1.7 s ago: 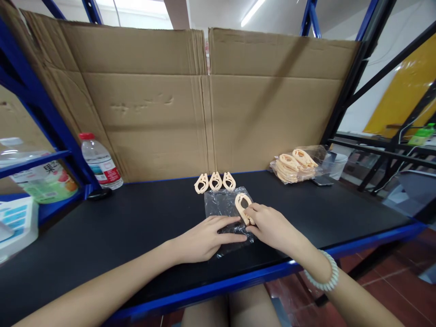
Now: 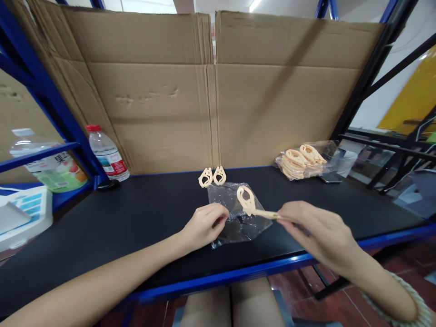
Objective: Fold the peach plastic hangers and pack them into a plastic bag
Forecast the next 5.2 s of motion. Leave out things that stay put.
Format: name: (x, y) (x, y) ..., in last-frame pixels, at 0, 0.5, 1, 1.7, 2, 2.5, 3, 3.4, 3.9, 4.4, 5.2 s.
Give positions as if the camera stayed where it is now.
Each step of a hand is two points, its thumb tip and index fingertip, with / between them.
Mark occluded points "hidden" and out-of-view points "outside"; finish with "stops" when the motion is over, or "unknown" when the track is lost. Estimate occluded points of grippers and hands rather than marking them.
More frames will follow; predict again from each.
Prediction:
peach folding hanger: (268, 214) (246, 202) (244, 199) (237, 204) stops
peach folding hanger: (219, 176) (219, 176) (219, 176) (219, 179) (225, 179) (242, 172) (249, 242) (229, 224) (235, 225) (221, 212) (208, 203)
left hand: (223, 217)/(228, 221) (226, 220)/(231, 223) (229, 222)/(234, 226) (227, 232)/(234, 220) (216, 238)/(225, 221) (212, 237)/(219, 241) (215, 237)/(229, 232) (216, 236)/(229, 229) (218, 235)/(228, 226) (218, 236)/(227, 226) (217, 236)/(226, 229)
right hand: (285, 221)/(277, 218) (250, 219)/(248, 222) (252, 209)/(248, 206) (226, 174)/(216, 173) (235, 179)/(228, 176) (254, 169)/(249, 171) (272, 268)/(260, 267) (240, 249)/(238, 249) (247, 246)/(244, 247) (231, 235)/(225, 232) (222, 181)/(213, 182)

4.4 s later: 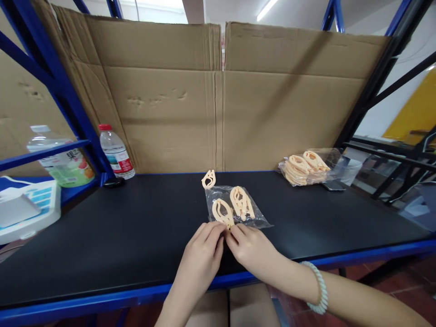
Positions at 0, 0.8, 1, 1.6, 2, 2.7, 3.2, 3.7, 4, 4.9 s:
peach folding hanger: (223, 214) (212, 204) (212, 204) (212, 204) (212, 204) (212, 204) (212, 204) (212, 204) (212, 204) hidden
peach folding hanger: (209, 180) (209, 180) (209, 181) (213, 184) (227, 183) (236, 233) (229, 224) (225, 230) (223, 222) (217, 211)
clear plastic bag: (236, 210) (234, 216) (235, 216) (232, 217) (232, 219) (234, 216) (230, 215) (232, 216) stops
left hand: (220, 237)/(229, 228) (219, 238)/(228, 231) (226, 240)/(228, 219) (234, 246)/(230, 220) (219, 236)/(220, 221) (211, 231)/(217, 223) (211, 227)/(216, 219) (215, 190)/(220, 187) (214, 191)/(217, 190) (196, 210)/(219, 197)
right hand: (232, 238)/(227, 235) (225, 184)/(217, 184) (218, 178)/(205, 175) (223, 183)/(218, 181) (234, 178)/(231, 178) (248, 261)/(244, 261) (236, 250)/(236, 251) (230, 257)/(232, 263) (227, 248)/(230, 255) (279, 217)/(261, 197)

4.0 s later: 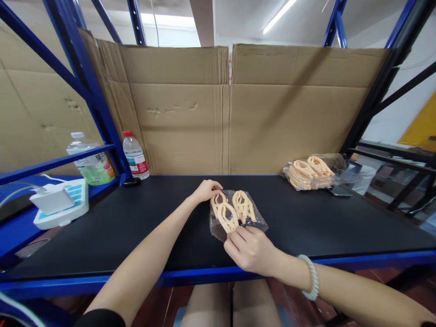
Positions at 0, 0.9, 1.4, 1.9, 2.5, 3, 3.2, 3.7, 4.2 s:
peach folding hanger: (228, 218) (222, 209) hidden hidden hidden hidden hidden hidden hidden
clear plastic bag: (236, 214) (237, 214) (235, 211) (234, 211) (234, 210) (225, 215) (206, 212) (168, 210) (173, 211)
left hand: (220, 192)/(223, 191) (204, 207)/(224, 196) (216, 221)/(218, 228) (211, 221)/(217, 221) (214, 233)/(224, 231) (224, 262)/(226, 238) (229, 263)/(228, 237) (216, 213)/(213, 198) (173, 194)/(173, 185)
right hand: (231, 241)/(233, 248) (280, 216)/(263, 197) (259, 214)/(259, 219) (257, 212)/(254, 207) (261, 213)/(256, 218) (252, 211)/(254, 221) (228, 200)/(230, 208) (160, 199)/(163, 196) (181, 194)/(182, 192)

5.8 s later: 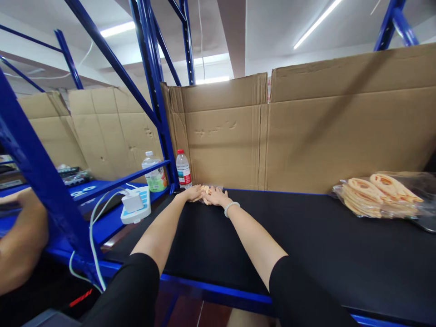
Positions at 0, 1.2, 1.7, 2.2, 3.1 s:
plastic pack of peach hangers: (383, 189) (386, 183) (375, 179) (373, 173) (257, 214)
left hand: (205, 190)/(205, 186) (363, 179)/(357, 180) (364, 180)/(357, 181) (369, 169)/(364, 171) (261, 230)/(253, 220)
right hand: (203, 193)/(212, 186) outside (381, 181)/(394, 184) (372, 180)/(383, 179) (256, 200)/(254, 197)

